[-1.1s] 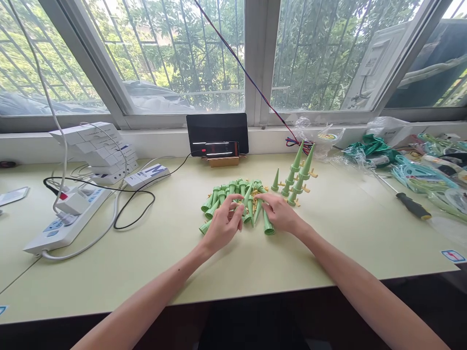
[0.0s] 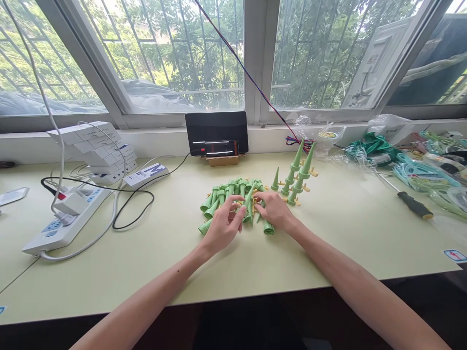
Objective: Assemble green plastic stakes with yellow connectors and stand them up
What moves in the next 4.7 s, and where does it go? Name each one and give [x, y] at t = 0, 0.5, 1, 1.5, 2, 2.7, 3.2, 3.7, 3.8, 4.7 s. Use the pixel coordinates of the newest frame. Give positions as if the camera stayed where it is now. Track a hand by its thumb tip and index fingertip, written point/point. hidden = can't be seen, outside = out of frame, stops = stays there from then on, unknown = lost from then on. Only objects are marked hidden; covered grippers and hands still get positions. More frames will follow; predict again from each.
right hand: [256, 204]/[251, 198] [256, 204]/[252, 199] [257, 204]/[253, 203] [257, 202]/[257, 203] [257, 199]/[261, 200] [253, 203]/[256, 204] [252, 205]/[256, 206] [251, 206]/[254, 208] [251, 206]/[254, 208] [252, 204]/[252, 213]

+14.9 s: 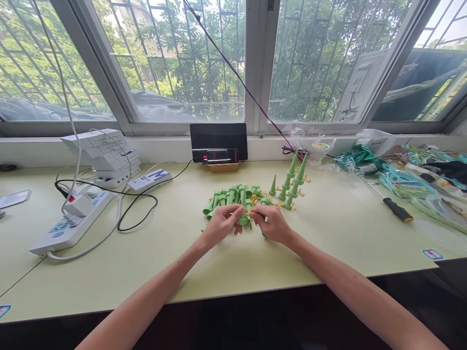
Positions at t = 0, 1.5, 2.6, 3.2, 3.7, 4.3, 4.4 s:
left hand: [245, 209]/[243, 220] [248, 212]/[245, 205] [250, 219]/[244, 213] [250, 219]/[244, 214] [249, 216]/[245, 215] [248, 214]/[247, 216] [247, 212]/[244, 221]

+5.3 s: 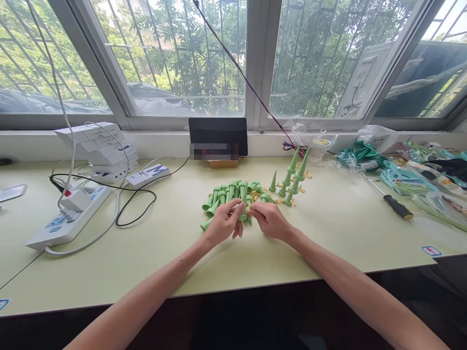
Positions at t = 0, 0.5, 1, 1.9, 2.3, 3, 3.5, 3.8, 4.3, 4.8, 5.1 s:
green plastic cone stake: [244, 202] [246, 202] [246, 204] [243, 203] [244, 203] [244, 204] [245, 204] [244, 203] [247, 211] [247, 225] [246, 228]
yellow plastic connector: [247, 209] [249, 207] [249, 208] [248, 208] [247, 208] [246, 209] [247, 209] [249, 208] [251, 221] [249, 237] [248, 237]
left hand: [245, 206]/[245, 213] [246, 207]/[246, 212] [247, 207]/[248, 211] [246, 203]/[249, 210] [247, 203]/[249, 214] [247, 203]/[248, 217] [249, 205]/[249, 216] [247, 205]/[247, 209] [250, 213]/[247, 222] [251, 227]/[252, 230] [250, 224]/[248, 231]
right hand: [251, 211]/[255, 221] [251, 210]/[259, 220] [251, 210]/[259, 220] [251, 210]/[259, 220] [249, 210]/[256, 220] [246, 214]/[249, 215] [246, 214]/[250, 216] [251, 212]/[251, 213] [257, 201]/[264, 214] [262, 195]/[272, 208] [261, 197]/[269, 209]

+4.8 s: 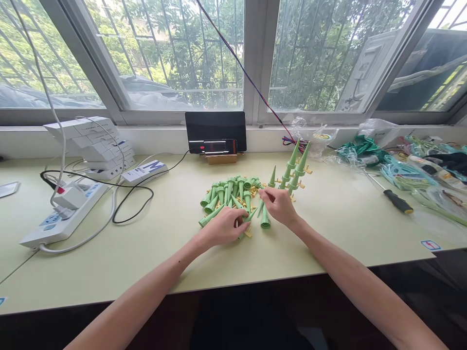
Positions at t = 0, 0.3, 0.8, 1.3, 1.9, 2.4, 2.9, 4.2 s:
left hand: [250, 224]/[250, 226] [249, 220]/[247, 227] [233, 199]/[233, 207] [238, 203]/[240, 206] [244, 210]/[243, 212] [241, 207]/[242, 210] [240, 206]/[240, 211] [243, 207]/[244, 212]
right hand: [260, 191]/[271, 204] [259, 192]/[268, 205] [260, 192]/[261, 199] [256, 196]/[255, 197] [249, 202]/[245, 203] [247, 208]/[242, 204] [247, 209]/[242, 206] [247, 208]/[248, 211]

